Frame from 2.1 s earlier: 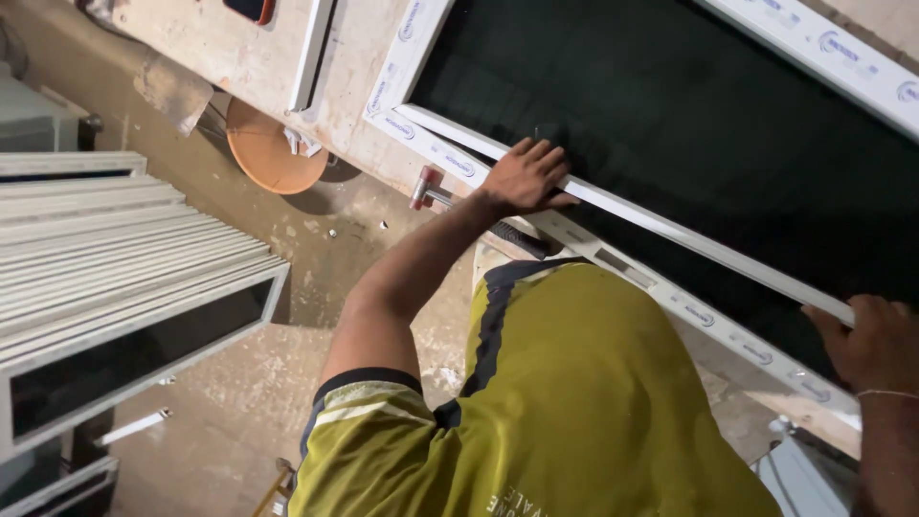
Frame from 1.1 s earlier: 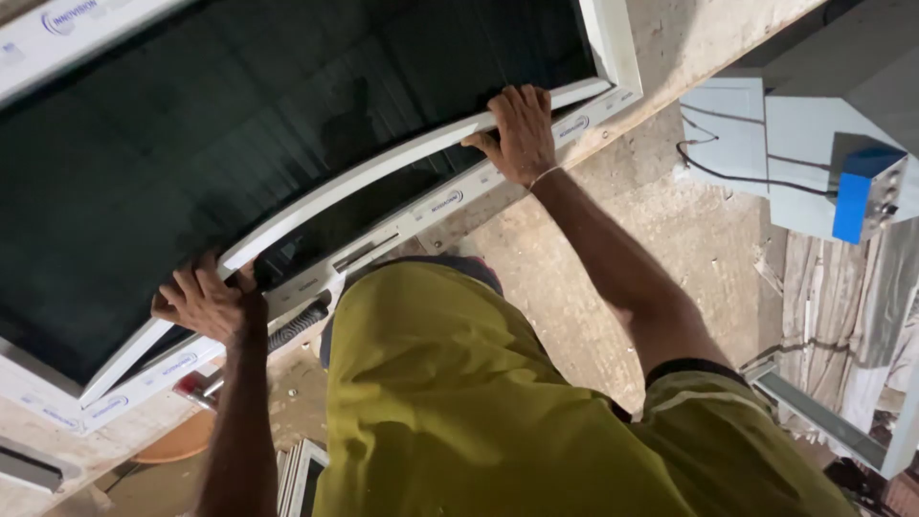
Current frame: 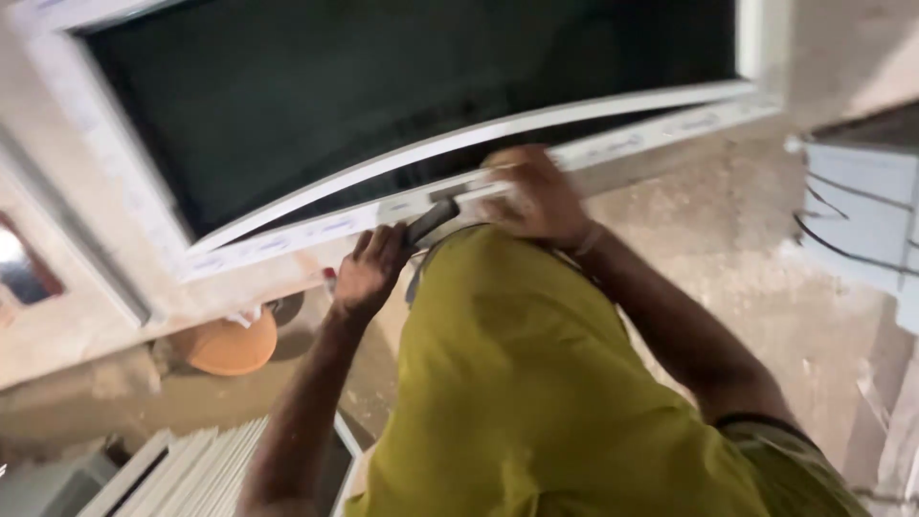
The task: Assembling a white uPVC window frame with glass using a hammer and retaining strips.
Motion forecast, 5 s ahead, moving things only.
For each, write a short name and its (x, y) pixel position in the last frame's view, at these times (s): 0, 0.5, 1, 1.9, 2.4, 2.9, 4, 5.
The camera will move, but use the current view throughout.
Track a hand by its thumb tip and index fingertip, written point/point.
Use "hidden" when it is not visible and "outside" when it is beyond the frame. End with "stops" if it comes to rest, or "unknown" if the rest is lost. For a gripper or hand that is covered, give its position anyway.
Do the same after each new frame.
red-headed hammer with black grip: (395, 244) (647, 136) (815, 147) (790, 107) (804, 75) (825, 68) (723, 106) (620, 158)
white retaining strip: (452, 141) (429, 134) (427, 157) (430, 167) (432, 166) (432, 165) (404, 186) (412, 193)
left hand: (412, 252)/(403, 226) (444, 211)/(378, 153) (439, 181)/(402, 152) (529, 174)/(488, 155) (526, 172)/(488, 148) (529, 172)/(491, 150) (504, 197)/(466, 164) (456, 210)/(416, 180)
right hand: (493, 202)/(497, 173) (627, 193)/(636, 187) (761, 190)/(764, 189) (803, 144)/(817, 95) (817, 131)/(835, 87) (787, 129)/(816, 83) (703, 162)/(733, 107) (579, 207)/(608, 172)

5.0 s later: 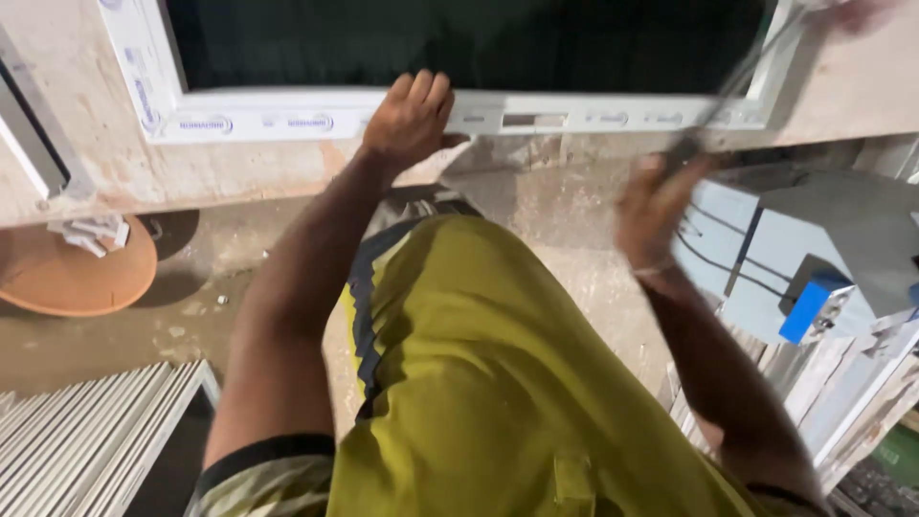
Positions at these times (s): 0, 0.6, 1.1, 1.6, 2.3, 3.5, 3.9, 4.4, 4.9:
red-headed hammer with black grip: (725, 101) (522, 145) (516, 157) (500, 121) (429, 175) (379, 173) (368, 170) (360, 149) (345, 151)
white retaining strip: (459, 99) (456, 119) (459, 115) (452, 118) (475, 100) stops
left hand: (466, 145)/(430, 99) (463, 154)/(431, 116) (406, 156)/(381, 112) (410, 158)/(392, 113) (364, 161)/(340, 119) (301, 151)/(238, 92) (298, 151)/(237, 92) (299, 150)/(237, 90) (296, 143)/(228, 78)
right hand: (642, 153)/(674, 125) (543, 196)/(552, 179) (527, 196)/(541, 187) (490, 176)/(501, 179) (444, 199)/(452, 199) (396, 201)/(409, 190) (389, 207)/(402, 179) (377, 204)/(394, 193) (373, 188)/(389, 169)

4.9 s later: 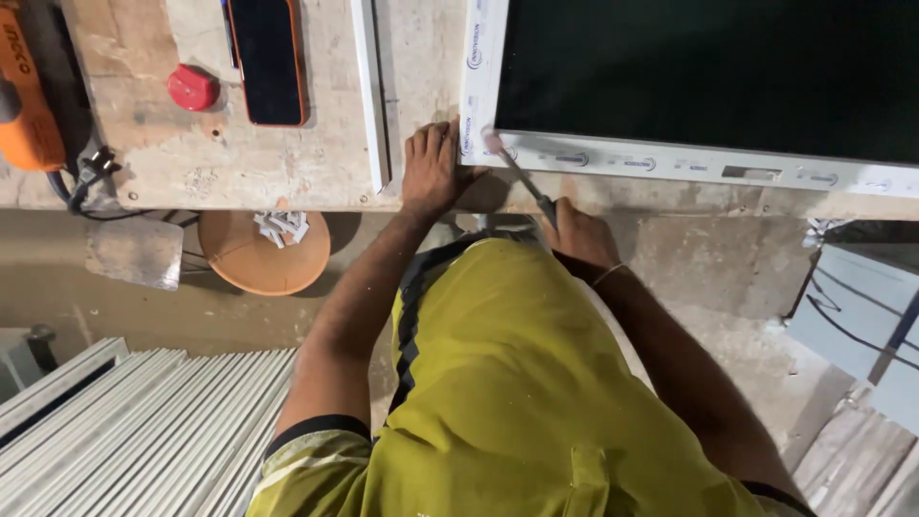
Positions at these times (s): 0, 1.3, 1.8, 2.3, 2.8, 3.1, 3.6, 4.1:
white uPVC window frame with dark glass: (711, 75) outside outside outside outside hidden hidden outside
red-headed hammer with black grip: (528, 187) (668, 162) (733, 122) (664, 135) outside outside outside outside
left hand: (487, 174)/(454, 118) outside outside outside outside unknown
right hand: (547, 221)/(562, 206) (638, 149)/(647, 150) (704, 111)/(704, 113) (640, 134)/(637, 126) (903, 163)/(915, 150) outside outside (908, 2)/(897, 6)

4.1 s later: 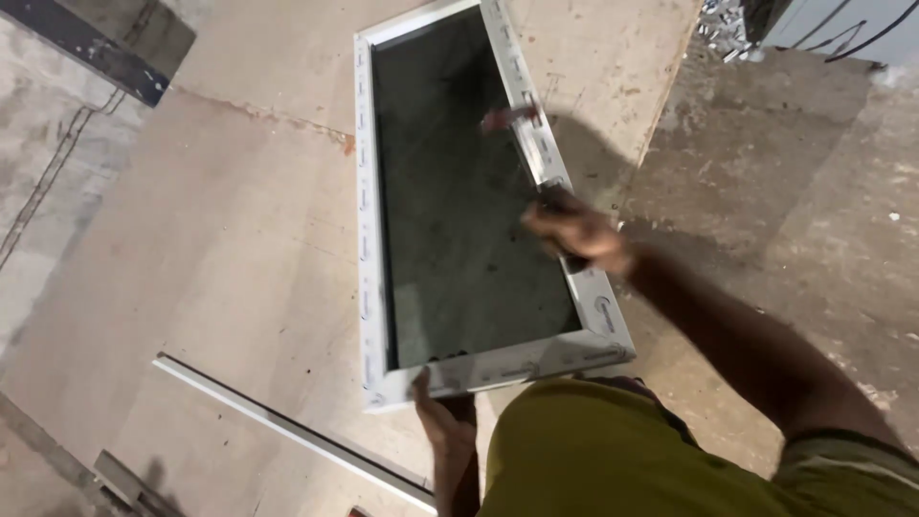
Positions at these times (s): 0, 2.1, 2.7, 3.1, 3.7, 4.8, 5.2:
white uPVC window frame with dark glass: (459, 194) hidden (426, 93) (439, 132) (475, 153) (467, 164) (467, 167)
red-headed hammer with black grip: (543, 180) (455, 71) (680, 127) (674, 76) (464, 267) (458, 115) (478, 40)
right hand: (529, 218)/(532, 210) (466, 71)/(464, 72) (694, 150)/(687, 147) (681, 120)/(681, 107) (477, 292)/(482, 276) (468, 115)/(467, 110) (473, 51)/(475, 48)

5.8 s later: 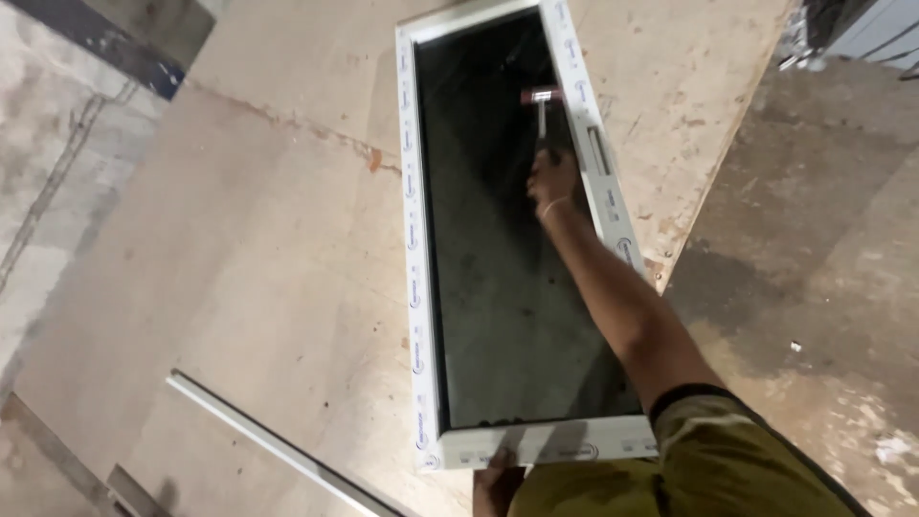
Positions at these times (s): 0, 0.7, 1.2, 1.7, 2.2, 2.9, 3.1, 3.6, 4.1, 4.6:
white uPVC window frame with dark glass: (510, 230) (464, 275) (418, 282) (505, 284) (432, 296) (355, 355) (375, 314) (406, 285) (503, 289) (540, 378)
red-headed hammer with black grip: (543, 136) (704, 192) (657, 280) (701, 286) (637, 250) (417, 280) (405, 339) (432, 325) (612, 245) (663, 249)
left hand: (502, 492)/(501, 478) (445, 478)/(437, 451) outside/(324, 456) (349, 428)/(425, 401) (412, 434)/(432, 428) (509, 382)/(505, 374) (558, 330)/(546, 321) (604, 301)/(587, 286) (375, 400)/(388, 385) (510, 486)/(512, 476)
right hand: (530, 161)/(536, 154) (707, 259)/(701, 263) (670, 335)/(650, 327) (694, 330)/(677, 335) (637, 292)/(627, 293) (444, 313)/(448, 286) (440, 361)/(429, 322) (463, 318)/(451, 302) (666, 252)/(643, 231) (705, 259)/(689, 244)

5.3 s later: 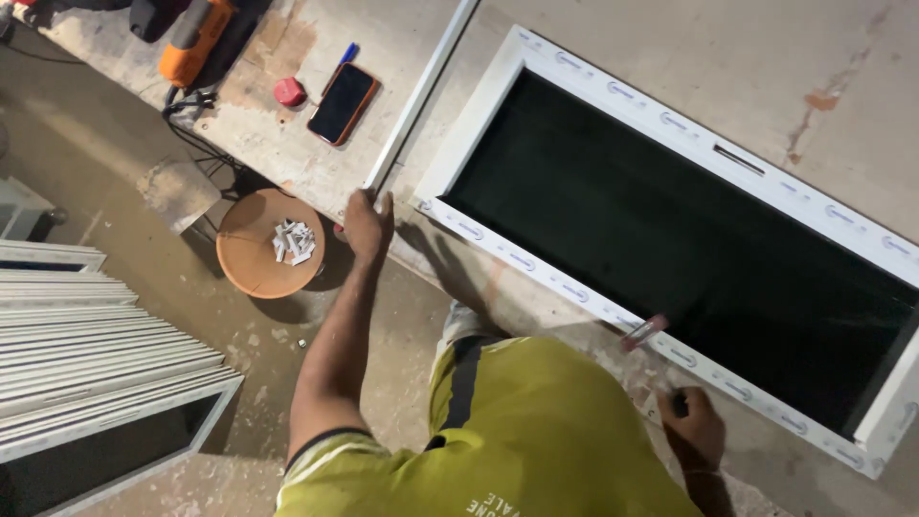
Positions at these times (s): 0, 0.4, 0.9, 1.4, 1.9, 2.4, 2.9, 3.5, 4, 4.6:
red-headed hammer with black grip: (662, 373) (602, 364) (558, 361) (558, 361) (558, 361) (558, 361) (558, 361) (558, 361) (558, 361) (590, 363)
white retaining strip: (427, 83) (440, 77) (680, 199) (598, 308) (623, 312) (700, 326) (861, 375) (854, 381) (744, 321) (743, 338)
left hand: (393, 195)/(376, 194) (394, 184)/(382, 187) (620, 332)/(613, 307) (603, 323)/(606, 271) (534, 280)/(521, 266) (534, 286)/(533, 262) (573, 263)/(559, 242) (578, 262)/(567, 240) (567, 323)/(590, 262) (600, 342)/(607, 280)
right hand: (658, 393)/(679, 396) (604, 384)/(628, 369) (648, 284)/(677, 262) (775, 427)/(790, 433) (772, 362)/(795, 351) (790, 412)/(814, 423) (755, 417)/(791, 433) (758, 425)/(790, 437) (747, 406)/(786, 409) (598, 388)/(600, 368)

